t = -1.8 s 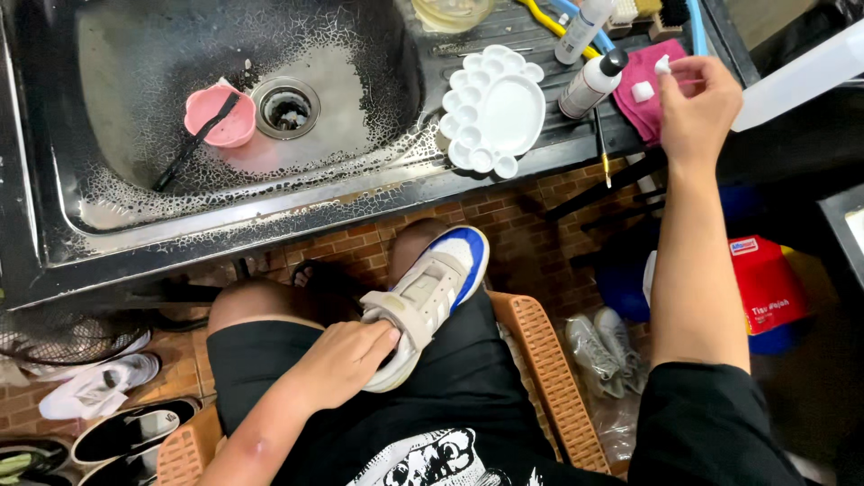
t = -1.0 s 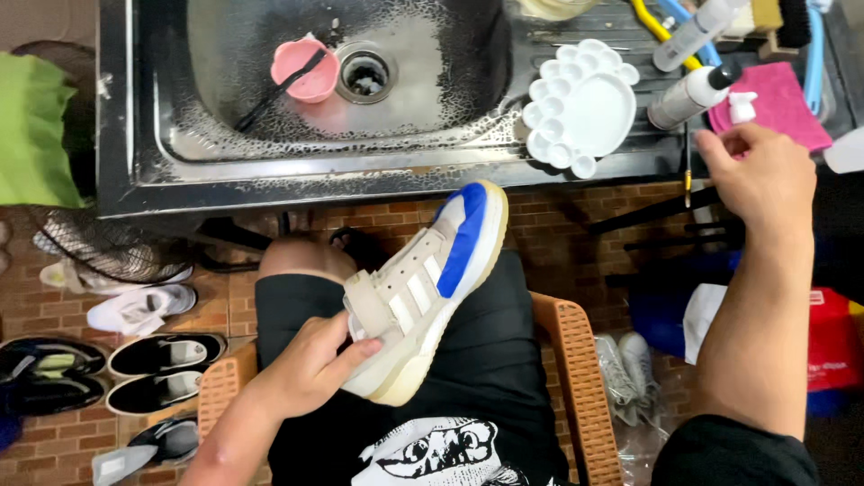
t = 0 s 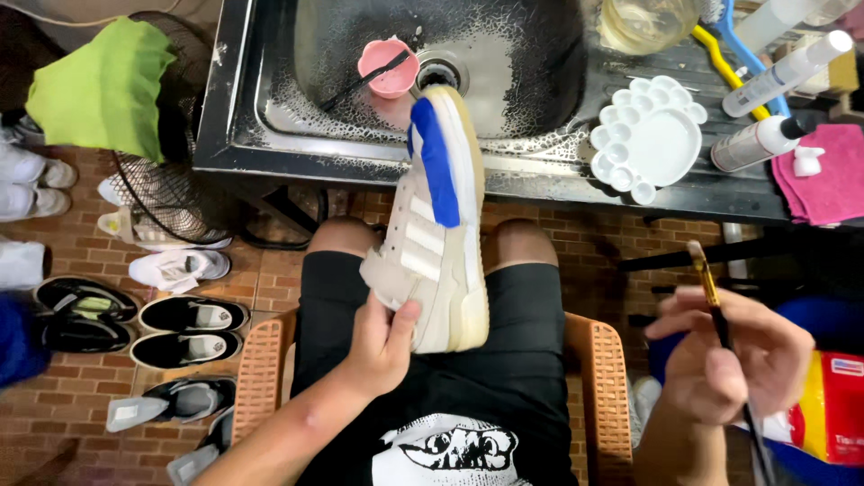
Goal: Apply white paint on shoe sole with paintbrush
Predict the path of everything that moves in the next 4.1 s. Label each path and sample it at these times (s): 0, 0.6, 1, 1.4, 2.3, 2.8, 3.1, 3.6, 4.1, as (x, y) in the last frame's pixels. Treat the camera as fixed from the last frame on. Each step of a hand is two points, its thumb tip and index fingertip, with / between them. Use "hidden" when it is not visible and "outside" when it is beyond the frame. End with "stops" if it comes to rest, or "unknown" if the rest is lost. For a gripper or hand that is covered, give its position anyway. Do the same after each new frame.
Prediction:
beige sneaker with blue tape: (436, 223) (440, 154) (467, 143) (472, 143) stops
black-handled paintbrush: (732, 364) (641, 242) (626, 201) (586, 243) (559, 231) (563, 223) (567, 224) (572, 244) (571, 243)
left hand: (409, 306)/(405, 266) (414, 229)/(411, 200) (431, 182)/(409, 185) (428, 197)/(408, 188) (440, 201)/(407, 187) (438, 201)/(412, 184) (438, 201)/(412, 185) (435, 199)/(409, 188) (432, 196)/(409, 186)
right hand: (722, 343)/(733, 314) (551, 196)/(551, 195) (563, 196)/(562, 193) (515, 229)/(519, 226) (499, 228)/(500, 227) (505, 214)/(508, 215) (506, 213)/(507, 210) (503, 220)/(504, 216) (494, 226)/(495, 225)

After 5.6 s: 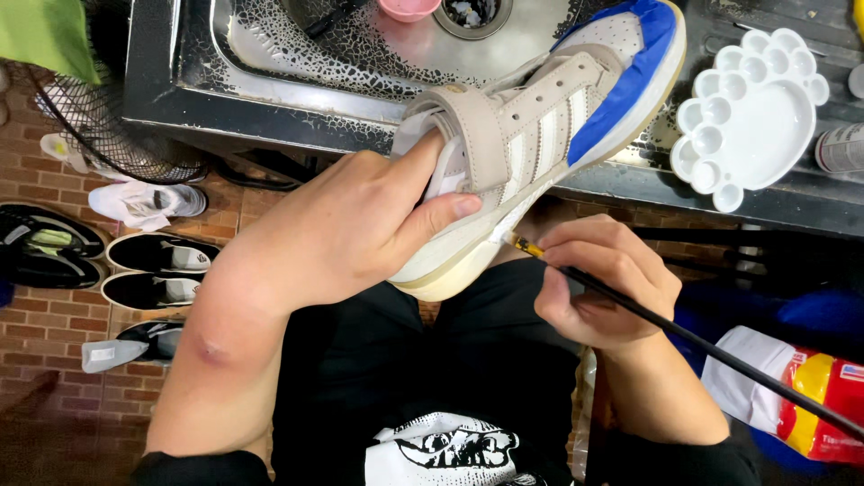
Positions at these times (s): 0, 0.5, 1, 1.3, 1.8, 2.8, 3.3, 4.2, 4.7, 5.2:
black-handled paintbrush: (684, 336) (693, 330) (698, 325) (702, 314) (716, 311) (694, 352) (691, 356) (661, 373) (666, 370) (681, 363)
right hand: (546, 263)/(552, 256) (553, 254)/(557, 251) (559, 245)/(561, 243) (564, 236)/(567, 234) (584, 221)/(591, 218) (547, 237)/(555, 236) (555, 236)/(564, 227) (531, 268)/(541, 258) (536, 252)/(540, 247) (535, 253)/(537, 250)

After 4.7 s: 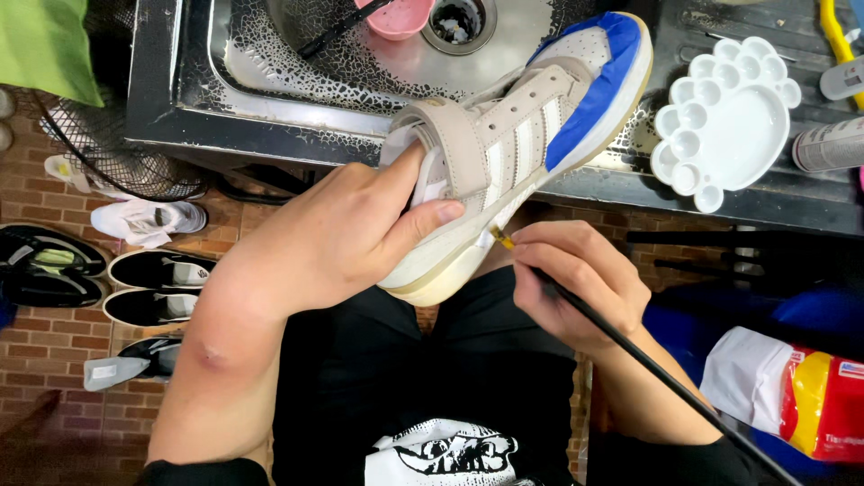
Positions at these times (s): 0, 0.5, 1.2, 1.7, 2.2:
black-handled paintbrush: (645, 362) (659, 355) (675, 338) (677, 338) (683, 320)

